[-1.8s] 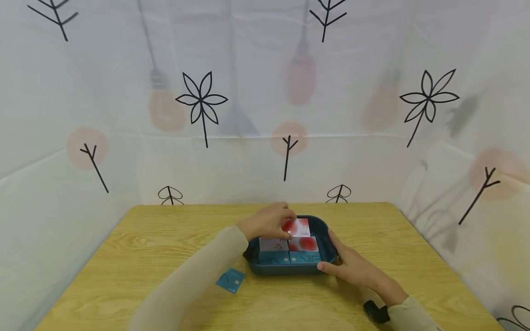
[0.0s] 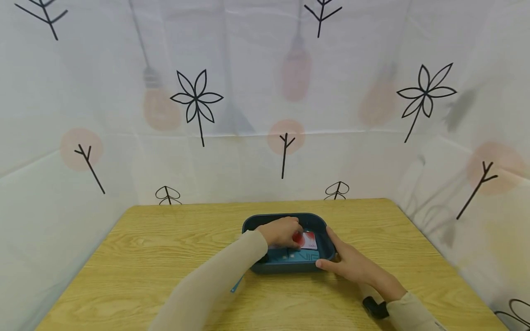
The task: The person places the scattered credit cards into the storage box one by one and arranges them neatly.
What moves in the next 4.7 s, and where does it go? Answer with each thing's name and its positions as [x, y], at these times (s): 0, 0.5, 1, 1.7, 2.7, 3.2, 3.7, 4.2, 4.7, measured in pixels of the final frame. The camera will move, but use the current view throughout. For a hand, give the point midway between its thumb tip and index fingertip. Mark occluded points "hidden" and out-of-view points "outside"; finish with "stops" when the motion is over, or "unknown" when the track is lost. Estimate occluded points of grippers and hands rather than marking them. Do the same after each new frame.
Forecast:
blue VIP card: [234, 285] [234, 285] [234, 285] [234, 285] [234, 285] [234, 285] [234, 285] [234, 285] [221, 280]
left hand: [309, 245] [309, 245] [308, 241] [296, 229] [271, 239] [251, 243] [239, 254] [233, 265] [233, 272]

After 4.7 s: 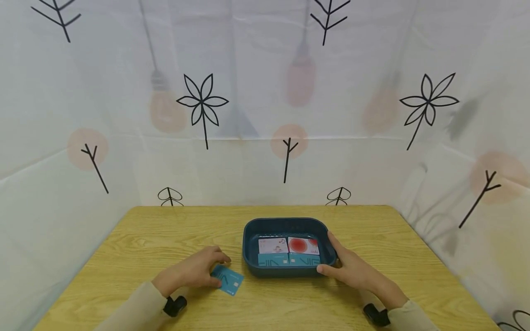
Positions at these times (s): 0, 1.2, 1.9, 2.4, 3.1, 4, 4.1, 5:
blue VIP card: [227, 279] [226, 278] [226, 277] [226, 277] [228, 276] [224, 271] [222, 269] [223, 240]
left hand: [234, 275] [229, 279] [231, 278] [233, 278] [235, 278] [231, 273] [230, 271] [231, 242]

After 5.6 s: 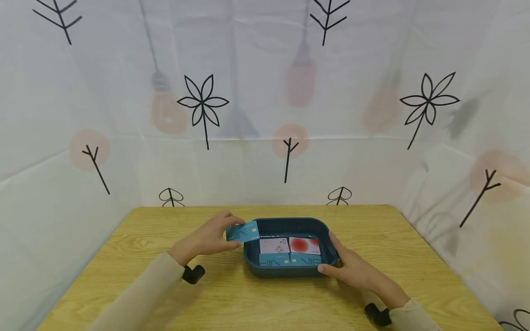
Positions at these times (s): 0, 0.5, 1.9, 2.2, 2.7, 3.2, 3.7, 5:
blue VIP card: [243, 233] [261, 235] [275, 242] stops
left hand: [250, 235] [268, 238] [284, 244] [284, 244] [283, 245] [283, 246] [283, 246] [279, 244]

